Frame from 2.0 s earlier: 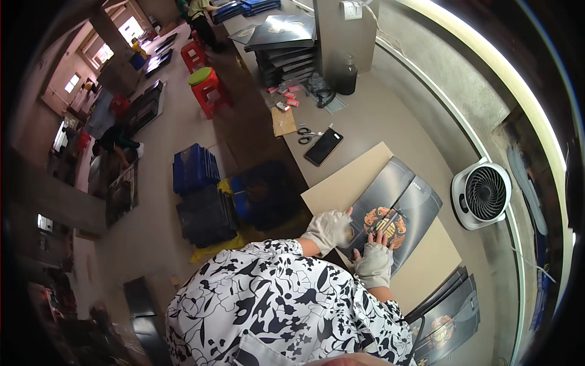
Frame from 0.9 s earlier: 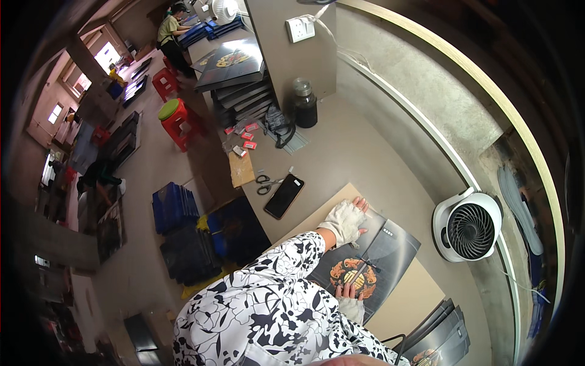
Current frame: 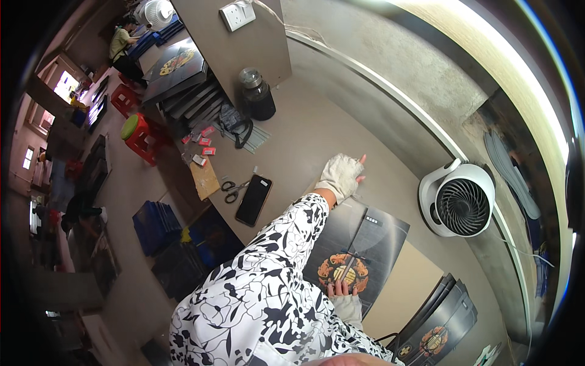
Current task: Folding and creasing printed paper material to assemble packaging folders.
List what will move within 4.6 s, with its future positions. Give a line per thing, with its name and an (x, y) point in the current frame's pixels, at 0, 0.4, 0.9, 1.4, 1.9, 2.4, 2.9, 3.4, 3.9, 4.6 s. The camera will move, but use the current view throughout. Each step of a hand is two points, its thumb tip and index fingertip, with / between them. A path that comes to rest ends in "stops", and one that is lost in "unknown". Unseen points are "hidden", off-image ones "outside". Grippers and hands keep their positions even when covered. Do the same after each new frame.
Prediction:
left hand: (361, 179)/(363, 158) (344, 194)/(337, 171) (347, 168)/(343, 146) (328, 211)/(325, 187) (295, 292)/(300, 273) (330, 285)/(337, 265) (328, 292)/(335, 271) (334, 290)/(342, 271) (330, 269)/(340, 256) (324, 262)/(337, 250)
right hand: (326, 303)/(330, 286) (320, 302)/(333, 281) (317, 305)/(329, 283) (318, 297)/(330, 275) (320, 305)/(332, 284) (334, 292)/(350, 275) (366, 233)/(387, 218) (383, 222)/(404, 209) (356, 295)/(373, 282) (335, 288)/(358, 269)

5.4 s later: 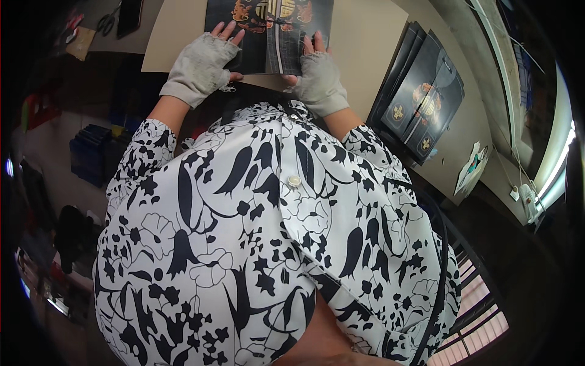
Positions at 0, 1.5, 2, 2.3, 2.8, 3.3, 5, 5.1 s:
black folder with orange and gold emblem: (271, 20) (441, 108) stops
tan-backed printed folder sheet: (355, 41) (277, 28) (306, 26) (317, 30) (319, 29) (321, 29) (319, 23) (323, 28)
left hand: (236, 74)/(242, 31) (161, 57)/(157, 52) (172, 57)/(175, 57) (219, 63)/(215, 59) (225, 72)/(231, 55) (240, 66)/(246, 38) (221, 40)/(221, 16) (246, 64)/(251, 34)
right hand: (281, 80)/(303, 39) (275, 65)/(277, 47) (229, 76)/(216, 56) (238, 81)/(230, 62) (261, 55)/(273, 53) (270, 48)/(267, 44) stops

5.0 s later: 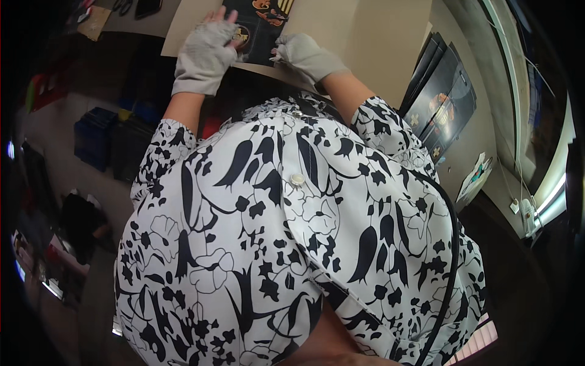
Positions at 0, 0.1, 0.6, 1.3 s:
left hand: (231, 37)/(232, 13) (253, 62)/(260, 33) (258, 62)/(265, 40) (258, 63)/(265, 45)

